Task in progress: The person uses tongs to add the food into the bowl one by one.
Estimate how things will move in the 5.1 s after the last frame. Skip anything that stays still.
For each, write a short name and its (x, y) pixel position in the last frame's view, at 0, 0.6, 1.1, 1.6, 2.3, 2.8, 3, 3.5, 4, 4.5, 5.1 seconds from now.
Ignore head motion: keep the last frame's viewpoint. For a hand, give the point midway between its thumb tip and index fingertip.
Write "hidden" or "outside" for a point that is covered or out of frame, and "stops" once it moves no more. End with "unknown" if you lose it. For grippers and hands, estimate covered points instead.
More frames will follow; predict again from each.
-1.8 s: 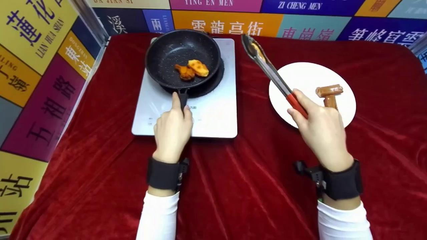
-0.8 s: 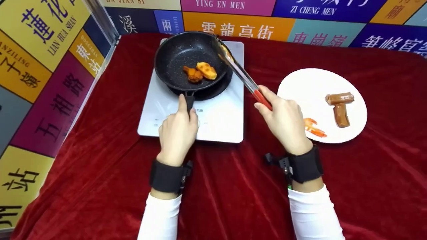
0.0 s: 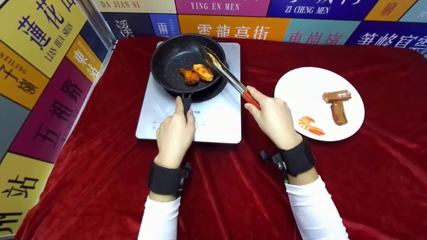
metal tongs with red handles: (234, 79) (233, 80) (232, 82) (231, 85) (234, 81) (272, 79) (291, 87) (310, 105) (341, 121) (353, 133) (355, 141)
right hand: (251, 94) (251, 94) (250, 94) (250, 95) (256, 94) (290, 98) (308, 106) (329, 124) (358, 140) (370, 150) (371, 159)

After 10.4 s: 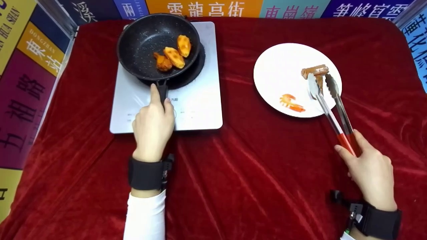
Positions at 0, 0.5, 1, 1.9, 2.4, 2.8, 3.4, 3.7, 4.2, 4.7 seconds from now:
metal tongs with red handles: (336, 116) (331, 118) (330, 118) (330, 103) (307, 83) (273, 71) (220, 69) (199, 72) (183, 81) (180, 84)
brown sausage piece: (319, 85) (314, 87) (312, 86) (311, 70) (280, 45) (238, 32) (185, 35) (161, 40) (146, 54) (145, 60)
right hand: (349, 134) (344, 136) (344, 136) (345, 124) (323, 103) (289, 89) (241, 86) (220, 86) (204, 93) (203, 96)

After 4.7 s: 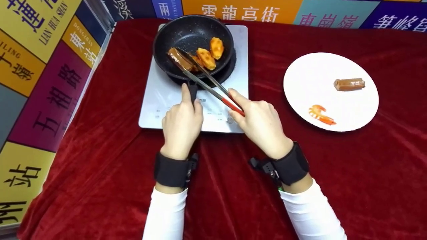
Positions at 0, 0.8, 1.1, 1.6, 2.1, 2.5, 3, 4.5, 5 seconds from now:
metal tongs with red handles: (212, 86) (213, 86) (213, 84) (217, 83) (231, 76) (250, 79) (306, 86) hidden (385, 135)
right hand: (233, 99) (235, 99) (238, 99) (244, 97) (256, 93) (275, 97) (333, 105) unknown

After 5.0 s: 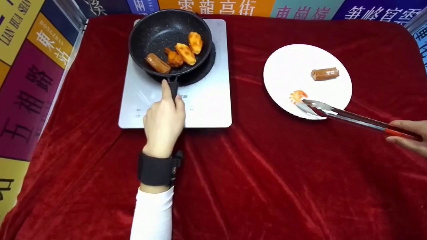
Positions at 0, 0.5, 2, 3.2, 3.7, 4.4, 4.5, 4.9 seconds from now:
metal tongs with red handles: (358, 120) (358, 119) (276, 65) (199, 58) (196, 58) (197, 65) stops
orange and white shrimp: (299, 98) (299, 96) (215, 30) (141, 6) (144, 9) (150, 26) (151, 27) (153, 31)
right hand: (387, 129) (388, 131) (305, 79) (222, 75) (218, 75) (217, 80) (217, 80) (219, 83)

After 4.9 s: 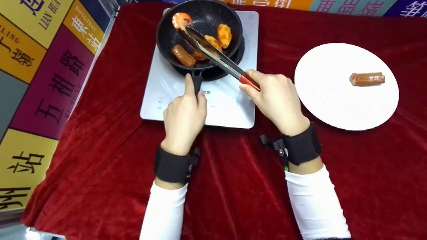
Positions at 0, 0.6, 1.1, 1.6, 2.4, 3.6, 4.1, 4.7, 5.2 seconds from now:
metal tongs with red handles: (225, 63) (226, 65) (226, 67) (224, 66) (227, 64) (257, 58) (292, 69) (340, 82) (377, 90)
orange and white shrimp: (182, 21) (184, 24) (186, 42) stops
right hand: (246, 81) (247, 82) (247, 84) (246, 81) (250, 80) (281, 80) (315, 90) (362, 104) (397, 113)

